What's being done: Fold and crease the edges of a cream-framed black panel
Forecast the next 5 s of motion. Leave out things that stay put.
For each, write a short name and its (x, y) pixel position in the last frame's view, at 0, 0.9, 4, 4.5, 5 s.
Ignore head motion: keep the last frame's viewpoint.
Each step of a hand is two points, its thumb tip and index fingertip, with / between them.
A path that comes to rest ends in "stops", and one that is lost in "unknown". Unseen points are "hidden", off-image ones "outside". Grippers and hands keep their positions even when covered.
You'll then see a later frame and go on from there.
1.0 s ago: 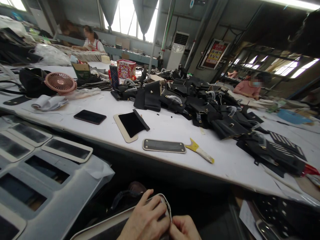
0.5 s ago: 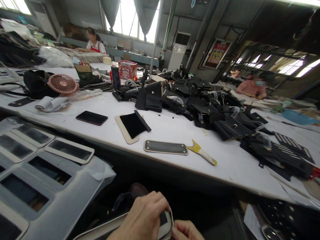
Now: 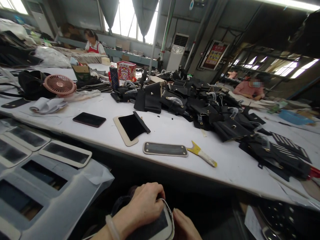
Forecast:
cream-framed black panel on a bag: (142, 230) (152, 226) hidden hidden (116, 239)

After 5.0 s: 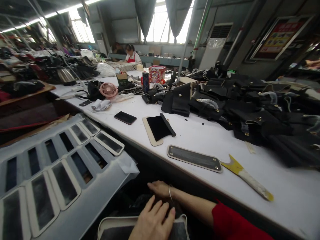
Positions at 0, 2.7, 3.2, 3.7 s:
cream-framed black panel on a bag: (138, 230) (111, 235) (102, 239) outside
right hand: (145, 186)/(148, 190) (109, 223)/(109, 218) (94, 231)/(101, 222) (114, 228)/(114, 213)

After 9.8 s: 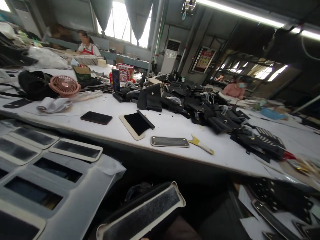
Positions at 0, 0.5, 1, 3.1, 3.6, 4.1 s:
cream-framed black panel on a bag: (142, 213) (142, 213) (154, 203) (168, 218) (169, 215) (165, 208)

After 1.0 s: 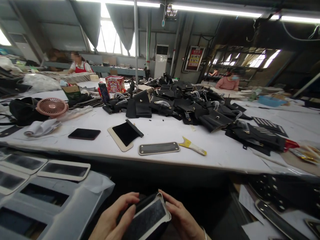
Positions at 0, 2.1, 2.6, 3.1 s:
cream-framed black panel on a bag: (145, 219) (160, 234) (163, 230) (159, 222)
left hand: (135, 208)/(140, 205) (166, 197)/(169, 202) (167, 211)/(164, 211) (161, 207)/(168, 200)

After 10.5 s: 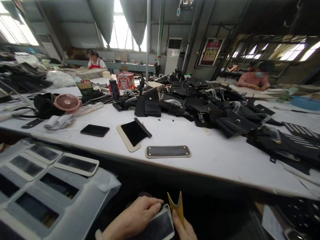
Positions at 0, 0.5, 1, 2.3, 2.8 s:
cream-framed black panel on a bag: (156, 228) (160, 220) (162, 215) (161, 215) (161, 222)
yellow forked creasing tool: hidden hidden (179, 207) (175, 206) (175, 213)
left hand: (164, 203)/(167, 214) (161, 210)/(165, 218) (161, 203)/(168, 207) (162, 207)/(170, 198) (159, 206)/(168, 203)

